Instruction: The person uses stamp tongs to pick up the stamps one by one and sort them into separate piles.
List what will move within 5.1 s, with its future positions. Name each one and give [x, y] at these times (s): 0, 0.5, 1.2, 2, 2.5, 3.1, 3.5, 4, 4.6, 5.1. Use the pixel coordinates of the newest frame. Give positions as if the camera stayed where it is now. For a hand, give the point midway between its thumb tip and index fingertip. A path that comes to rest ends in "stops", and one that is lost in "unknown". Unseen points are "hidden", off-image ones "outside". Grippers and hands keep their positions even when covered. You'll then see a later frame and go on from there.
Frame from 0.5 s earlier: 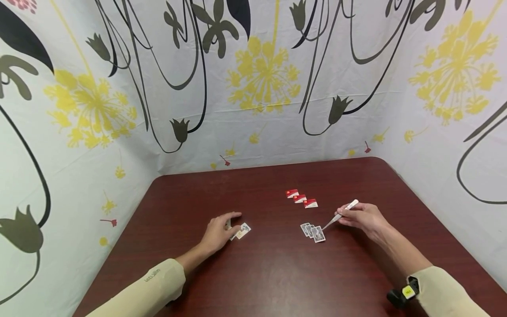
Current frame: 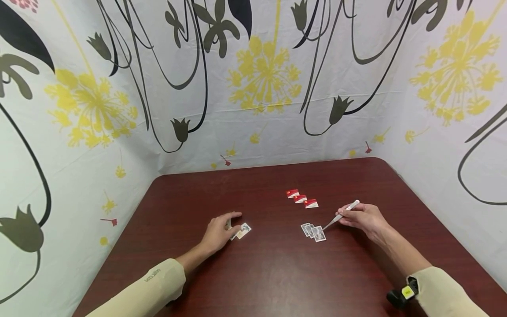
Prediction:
metal stamp tongs: [341, 215] [342, 214] [339, 212] [347, 207] [333, 200] [296, 201] [274, 207] [263, 208] stops
right hand: [343, 211] [343, 210] [340, 209] [350, 202] [337, 195] [301, 196] [279, 201] [267, 203] stops

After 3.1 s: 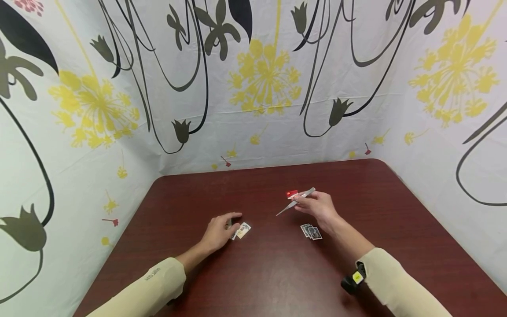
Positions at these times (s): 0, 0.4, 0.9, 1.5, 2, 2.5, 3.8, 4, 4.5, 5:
metal stamp tongs: [295, 202] [274, 207] [263, 209] [262, 209] [262, 209] [262, 210] [262, 210] [264, 211] [268, 218] [266, 222]
right hand: [301, 196] [279, 202] [267, 204] [266, 204] [266, 204] [266, 204] [266, 206] [267, 207] [270, 214] [269, 218]

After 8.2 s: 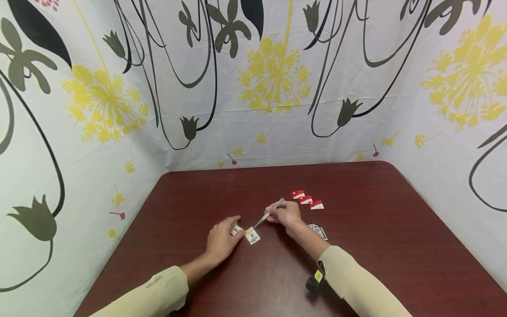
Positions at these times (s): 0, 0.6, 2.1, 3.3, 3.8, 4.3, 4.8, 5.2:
metal stamp tongs: [269, 213] [271, 213] [263, 192] [264, 191] [264, 196] [265, 200] [261, 206] [259, 209]
cream picture stamp: [253, 236] [253, 236] [240, 204] stops
right hand: [272, 209] [275, 208] [267, 188] [270, 187] [269, 190] [271, 195] [266, 201] [264, 203]

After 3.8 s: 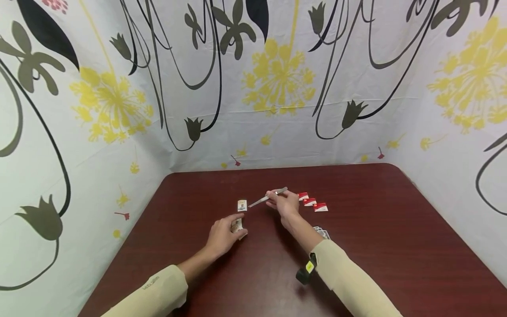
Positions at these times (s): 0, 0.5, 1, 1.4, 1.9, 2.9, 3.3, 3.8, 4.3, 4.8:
metal stamp tongs: [268, 197] [269, 202] [265, 207] [262, 210] [265, 214] [263, 217] [264, 219] [262, 215] [258, 213] [258, 214]
right hand: [273, 192] [275, 197] [270, 202] [268, 205] [270, 209] [267, 213] [268, 214] [266, 211] [263, 209] [262, 209]

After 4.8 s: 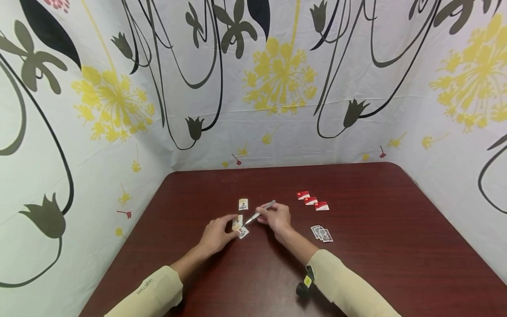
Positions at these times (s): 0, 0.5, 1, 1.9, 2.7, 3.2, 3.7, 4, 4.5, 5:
metal stamp tongs: [259, 213] [260, 212] [264, 214] [264, 213] [265, 212] [268, 206] [271, 199] [271, 196] stops
cream picture stamp: [242, 232] [242, 232] [243, 231] [244, 232] [243, 232] [246, 225] [248, 213] [248, 208] stops
right hand: [263, 208] [264, 208] [267, 209] [268, 209] [268, 208] [272, 202] [275, 193] [276, 191] stops

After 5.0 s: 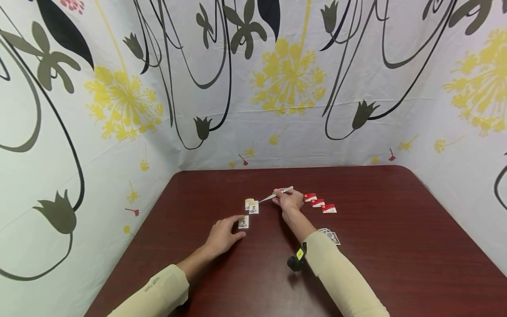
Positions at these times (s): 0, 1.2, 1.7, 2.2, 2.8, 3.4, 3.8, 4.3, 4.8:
metal stamp tongs: [276, 195] [268, 207] [266, 208] [266, 207] [268, 206] [272, 205] [271, 207] stops
right hand: [281, 189] [273, 201] [270, 204] [270, 202] [273, 202] [277, 201] [277, 202] stops

